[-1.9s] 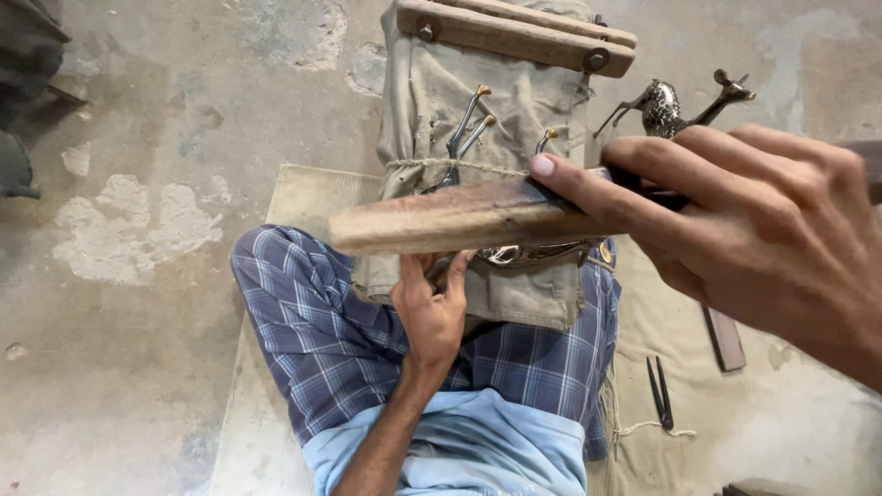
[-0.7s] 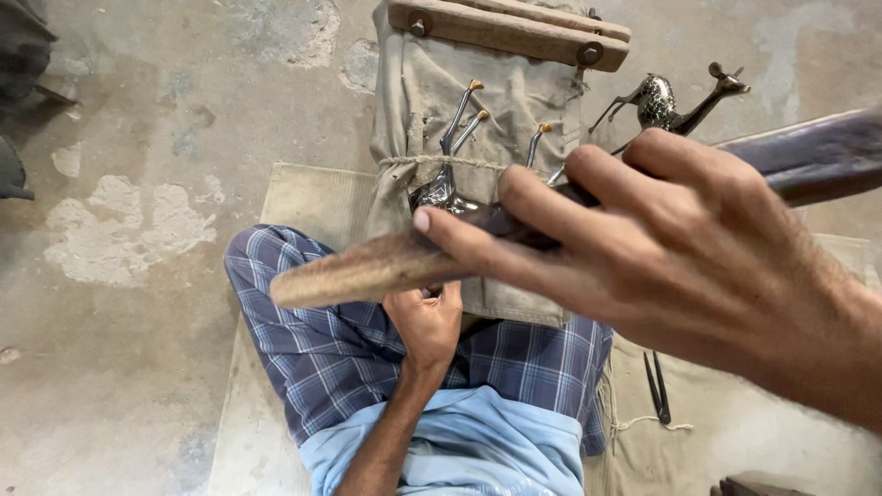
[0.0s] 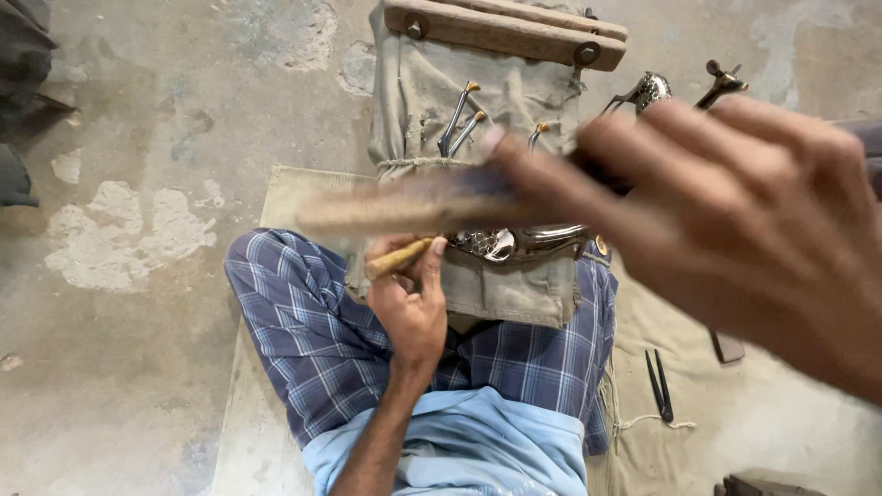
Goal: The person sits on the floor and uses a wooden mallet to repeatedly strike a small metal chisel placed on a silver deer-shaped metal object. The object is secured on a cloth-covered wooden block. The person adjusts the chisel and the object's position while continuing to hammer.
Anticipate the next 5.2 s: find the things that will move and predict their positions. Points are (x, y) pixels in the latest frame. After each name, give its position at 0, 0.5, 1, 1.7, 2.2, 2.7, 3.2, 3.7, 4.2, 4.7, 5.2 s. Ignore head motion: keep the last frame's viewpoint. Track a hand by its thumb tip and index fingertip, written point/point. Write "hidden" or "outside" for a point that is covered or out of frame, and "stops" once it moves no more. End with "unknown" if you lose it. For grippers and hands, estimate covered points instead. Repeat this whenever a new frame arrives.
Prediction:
wooden mallet stick: (593, 186) (663, 176) (583, 170) (652, 155) (643, 227) (635, 251) (620, 276) (643, 238) (647, 196) (599, 198) (584, 198)
small wooden-handled chisel: (405, 254) (444, 223) (449, 227) (496, 210) (529, 218) (548, 239) (550, 258) (525, 222) (492, 204) (461, 221) (446, 230)
left hand: (441, 243)/(412, 234) (466, 238)/(430, 201) (468, 237)/(436, 213) (490, 239)/(488, 188) (506, 252)/(534, 199) (504, 258)/(552, 229) (494, 252)/(550, 246) (494, 247)/(523, 204) (479, 238)/(484, 188) (467, 235)/(456, 203) (459, 241)/(440, 217)
right hand: (601, 208)/(524, 155) (664, 190)/(595, 146) (613, 188)/(533, 138) (685, 213)/(676, 132) (672, 271)/(680, 213) (648, 316)/(670, 268) (627, 319)/(646, 289) (662, 285)/(688, 246) (686, 260)/(681, 189) (668, 225)/(618, 173) (665, 211)/(585, 164)

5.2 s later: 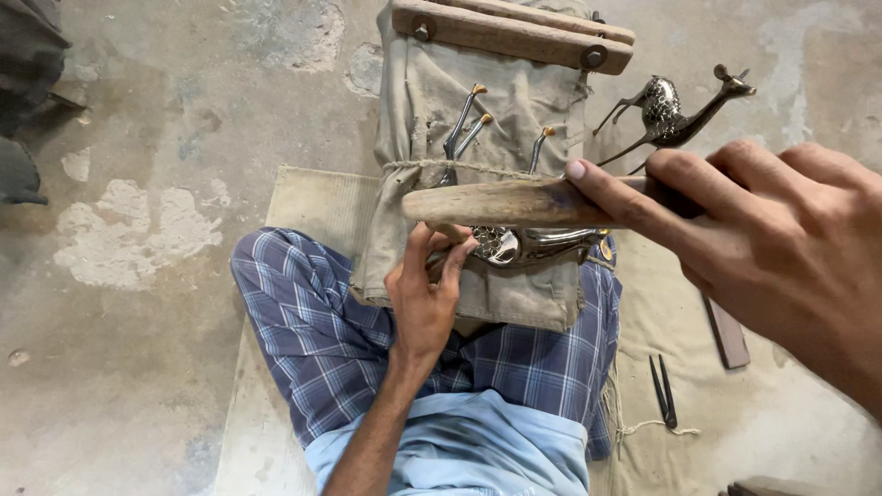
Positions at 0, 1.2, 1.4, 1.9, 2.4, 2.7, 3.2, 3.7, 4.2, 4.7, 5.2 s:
wooden mallet stick: (593, 203) (621, 232) (612, 187) (650, 257) (621, 284) (650, 265) (638, 256) (673, 273) (695, 283) (725, 266) (649, 257)
small wooden-handled chisel: (452, 233) (464, 207) (467, 203) (557, 239) (553, 248) (551, 236) (544, 224) (557, 247) (555, 237) (542, 235) (495, 183)
left hand: (465, 244)/(446, 220) (458, 253)/(431, 231) (477, 235)/(454, 186) (512, 256)/(560, 232) (503, 242)/(553, 234) (492, 248)/(551, 221) (513, 253)/(547, 212) (509, 260)/(563, 234) (508, 255)/(555, 224) (500, 257)/(546, 227) (491, 215)/(497, 162)
right hand: (675, 216)/(594, 169) (673, 246)/(590, 217) (680, 264)/(688, 169) (650, 315)/(686, 258) (622, 330)/(659, 288) (641, 308)/(683, 267) (645, 304)/(676, 251) (637, 312)/(689, 267) (641, 310)/(699, 280) (656, 304)/(699, 275) (640, 321)/(675, 261)

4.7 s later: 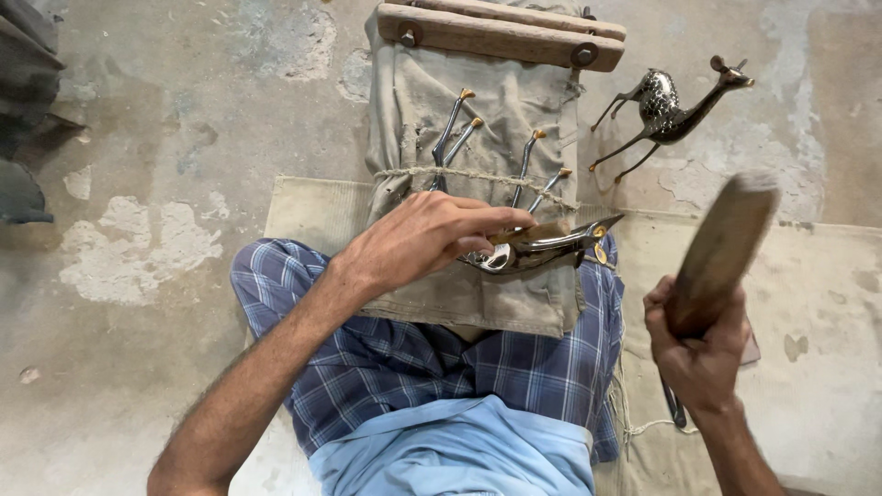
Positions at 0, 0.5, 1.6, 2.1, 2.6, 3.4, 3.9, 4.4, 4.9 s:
wooden mallet stick: (719, 256) (642, 250) (644, 167) (624, 154) (622, 138) (628, 175) (584, 207) (487, 280) (527, 138)
small wooden-handled chisel: (528, 233) (474, 182) (472, 195) (453, 205) (469, 196) (450, 209) (346, 219) (330, 228) (363, 227)
silver engraved deer figurine: (492, 255) (492, 255) (492, 255) (492, 255) (492, 255) (492, 255) (469, 243) (423, 232) (434, 236)
left hand: (486, 257)/(531, 224) (472, 216)/(474, 162) (483, 226)/(469, 179) (475, 230)/(445, 188) (479, 227)/(461, 183) (461, 221)/(445, 183) (375, 245)/(329, 197) (358, 251)/(314, 209) (394, 240)/(356, 218)
right hand: (651, 298)/(692, 267) (636, 316)/(668, 252) (677, 196)/(656, 135) (673, 194)/(635, 109) (685, 197)/(649, 102) (696, 222)/(661, 155) (594, 270)/(614, 235) (542, 334)/(531, 284) (571, 220)/(571, 132)

